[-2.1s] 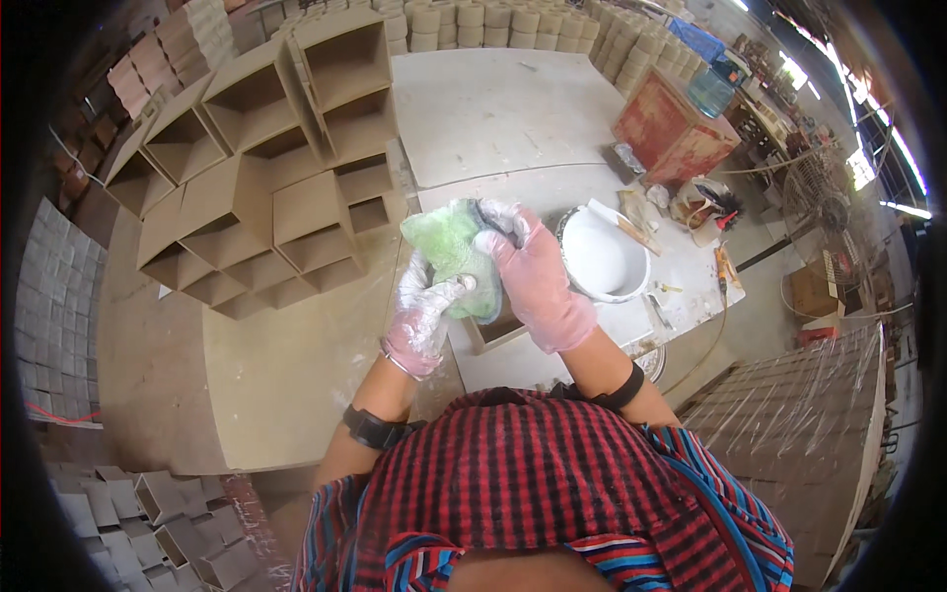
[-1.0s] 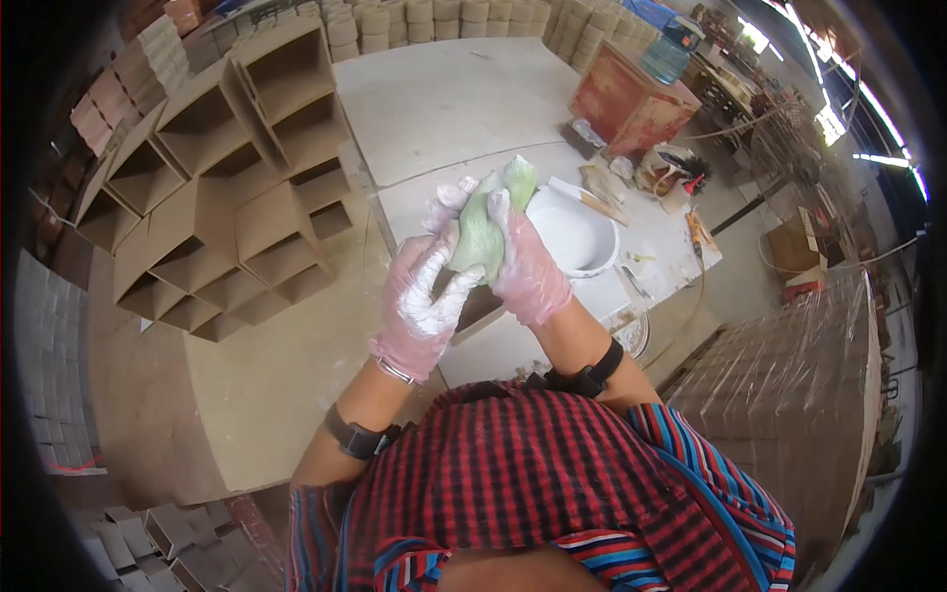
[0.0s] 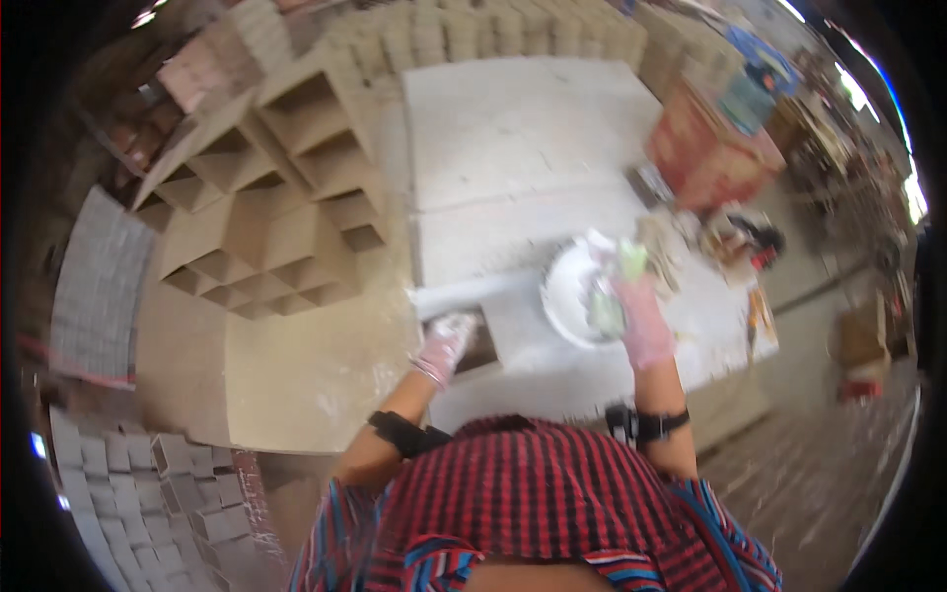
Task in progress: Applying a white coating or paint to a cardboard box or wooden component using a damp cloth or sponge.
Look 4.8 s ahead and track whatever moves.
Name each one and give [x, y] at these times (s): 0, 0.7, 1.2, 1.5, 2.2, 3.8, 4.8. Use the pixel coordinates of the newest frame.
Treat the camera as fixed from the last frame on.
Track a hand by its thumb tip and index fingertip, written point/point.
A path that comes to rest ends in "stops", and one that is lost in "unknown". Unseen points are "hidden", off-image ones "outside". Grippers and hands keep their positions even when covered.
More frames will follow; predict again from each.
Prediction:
green cloth: [611, 293] [590, 274] [571, 277] [561, 284] [557, 279] [510, 304] [340, 373]
left hand: [473, 318]/[477, 319] [274, 286]/[307, 251] [239, 310]/[271, 274] [230, 313]/[260, 276] [218, 317]/[247, 288] [208, 399]/[231, 374] unknown
right hand: [612, 273]/[603, 251] [573, 257]/[564, 235] [554, 260]/[541, 237] [543, 266]/[532, 242] [538, 266]/[529, 240] [490, 285]/[472, 266] [306, 360]/[307, 351]

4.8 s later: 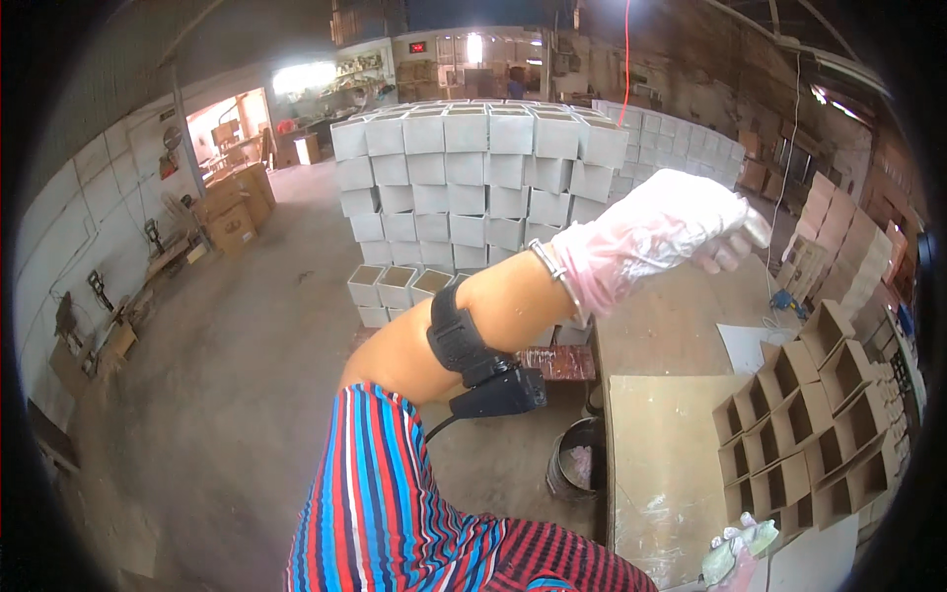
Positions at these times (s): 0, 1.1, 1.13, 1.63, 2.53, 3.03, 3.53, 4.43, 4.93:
green cloth: [731, 552] [732, 588] outside outside outside outside outside outside outside
small open brown box: outside outside outside outside outside outside outside outside [681, 586]
left hand: [748, 213]/[760, 237] [753, 285]/[758, 302] [754, 288]/[759, 303] [782, 325]/[792, 348] [841, 409]/[838, 431] [739, 584]/outside outside outside [694, 582]/[686, 588]
right hand: [751, 532]/[745, 520] [745, 577]/[762, 557] [746, 581]/[762, 563] outside outside outside outside outside outside

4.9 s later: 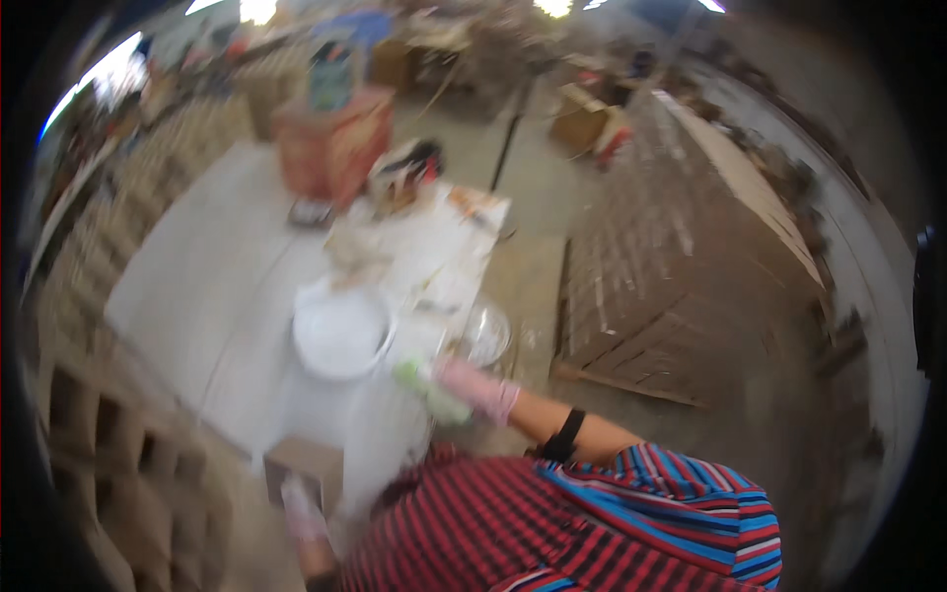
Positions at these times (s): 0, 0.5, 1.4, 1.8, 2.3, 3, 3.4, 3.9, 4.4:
green cloth: [429, 388] [356, 326] [358, 320] [366, 321] [285, 411] [229, 414] [237, 401] [251, 458] [254, 474]
small open brown box: [303, 474] [305, 498] [300, 496] [276, 477] [237, 460] [233, 468] [224, 479] [219, 498] [235, 497]
left hand: [289, 470]/[298, 461] [291, 516]/[296, 504] [279, 512]/[282, 495] [256, 493]/[255, 473] [216, 473]/[213, 441] [200, 491]/[198, 450] [198, 506]/[194, 467] [190, 505]/[193, 471] [208, 505]/[216, 483]
right hand: [427, 375]/[413, 367] [356, 327]/[365, 313] [354, 318]/[361, 305] [358, 319]/[363, 304] [297, 421]/[280, 392] [245, 446]/[226, 412] [250, 424]/[227, 386] [262, 455]/[231, 432] [259, 463]/[227, 451]

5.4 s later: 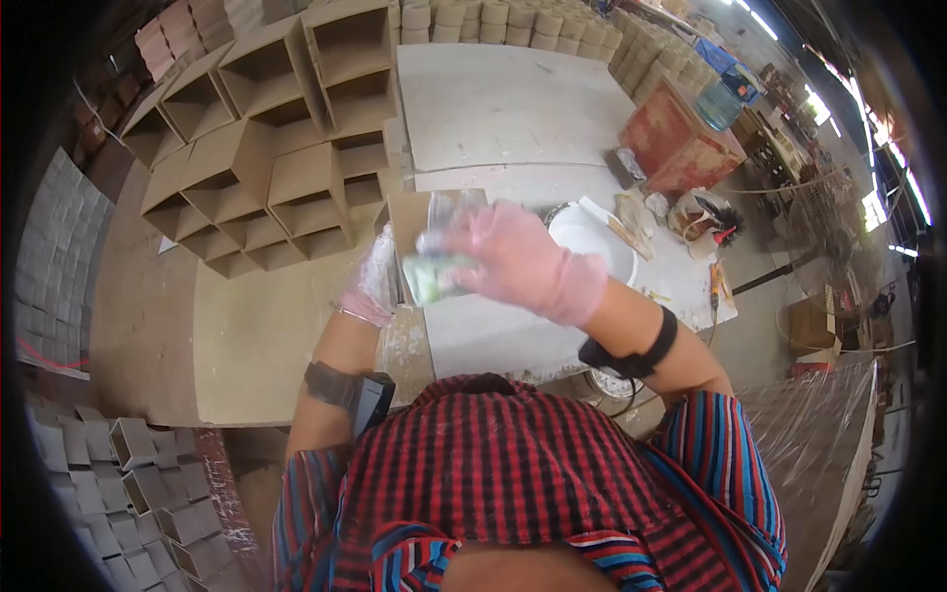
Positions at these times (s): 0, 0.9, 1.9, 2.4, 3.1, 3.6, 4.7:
green cloth: [434, 274] [421, 221] [415, 253] [401, 242] [464, 184] [467, 184] [478, 195]
small open brown box: [435, 243] [442, 255] [406, 216] [437, 254] [435, 254] [441, 250] [421, 237]
left hand: [402, 220]/[430, 214] [401, 219]/[430, 212] [364, 201]/[396, 185] [406, 228]/[433, 213] [381, 215]/[421, 207] [383, 211]/[429, 206] [366, 195]/[414, 185]
right hand: [450, 268]/[430, 239] [433, 230]/[414, 196] [446, 253]/[440, 225] [426, 247]/[405, 217] [478, 194]/[470, 157] [485, 179]/[477, 148] [495, 201]/[484, 164]

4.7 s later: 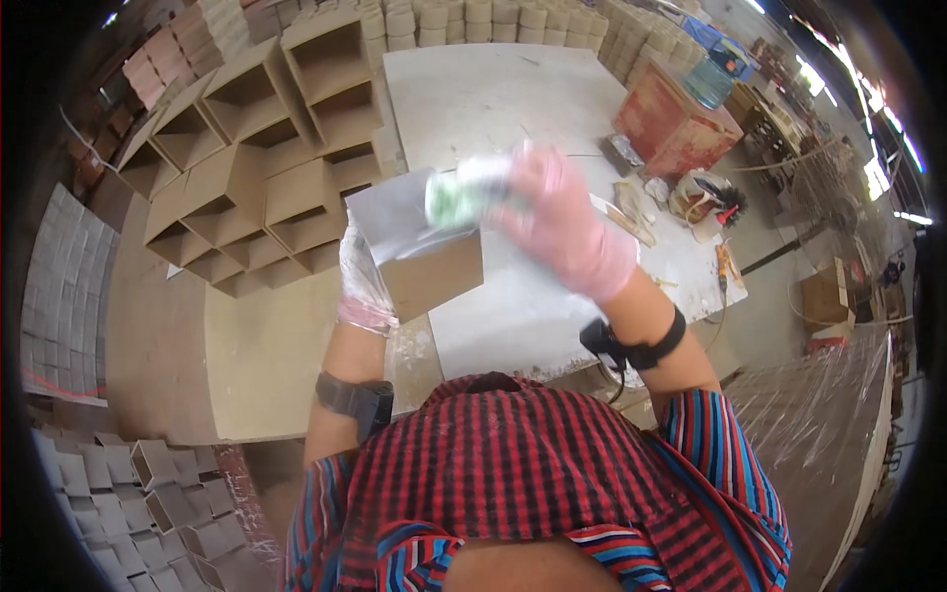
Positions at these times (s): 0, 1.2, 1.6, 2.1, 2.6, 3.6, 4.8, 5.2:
green cloth: [463, 197] [421, 255] [429, 258] [501, 148] [453, 148] [497, 195] [439, 254] [486, 235]
small open brown box: [416, 243] [417, 240] [427, 243] [436, 242] [467, 261] [461, 268] [410, 227] [420, 231]
left hand: [358, 206]/[405, 191] [368, 202]/[413, 188] [364, 201]/[412, 187] [369, 220]/[406, 207] [403, 223]/[441, 218] [414, 239]/[440, 232] [366, 224]/[399, 201] [381, 225]/[415, 207]
right hand: [481, 201]/[467, 165] [454, 243]/[418, 226] [463, 237]/[434, 219] [504, 150]/[501, 119] [457, 173]/[449, 148] [498, 183]/[493, 171] [444, 272]/[443, 238] [492, 248]/[496, 214]

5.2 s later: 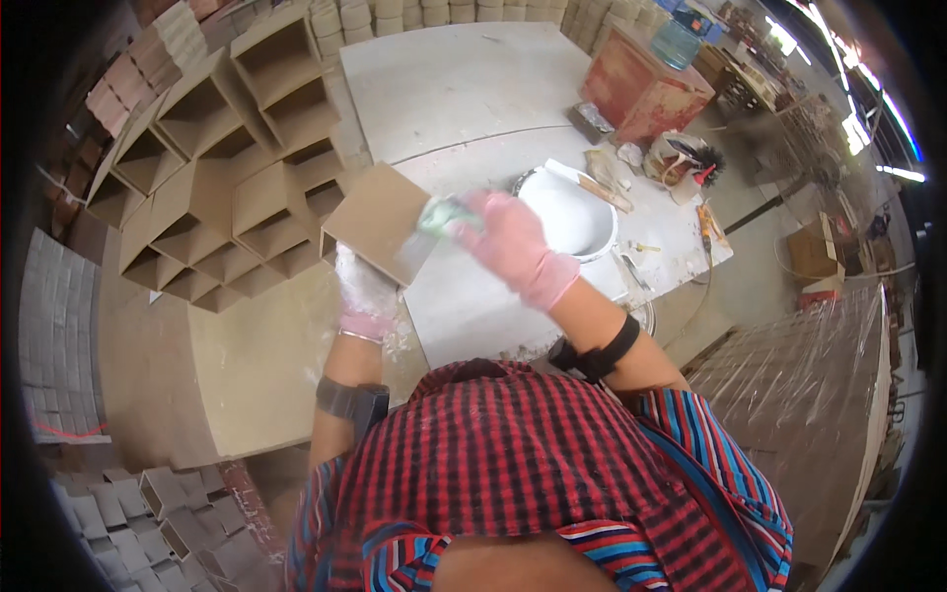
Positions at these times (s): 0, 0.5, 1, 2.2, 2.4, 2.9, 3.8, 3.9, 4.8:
green cloth: [447, 219] [558, 217] [564, 215] [532, 228] [553, 175] [538, 174] [513, 162] [532, 139] [517, 211]
small open brown box: [380, 223] [401, 262] [424, 252] [491, 210] [509, 222] [514, 230] [514, 237] [516, 236] [485, 189]
left hand: [340, 222]/[373, 200] [364, 256]/[387, 240] [388, 242]/[411, 230] [465, 187]/[493, 190] [475, 192]/[506, 195] [478, 199]/[503, 201] [480, 213]/[499, 211] [476, 214]/[497, 210] [435, 180]/[465, 170]
right hand: [454, 231]/[455, 196] [556, 217]/[561, 209] [563, 217]/[567, 211] [544, 222]/[537, 204] [553, 184]/[553, 169] [546, 180]/[543, 163] [519, 182]/[510, 157] [533, 153]/[528, 131] [530, 219]/[525, 189]

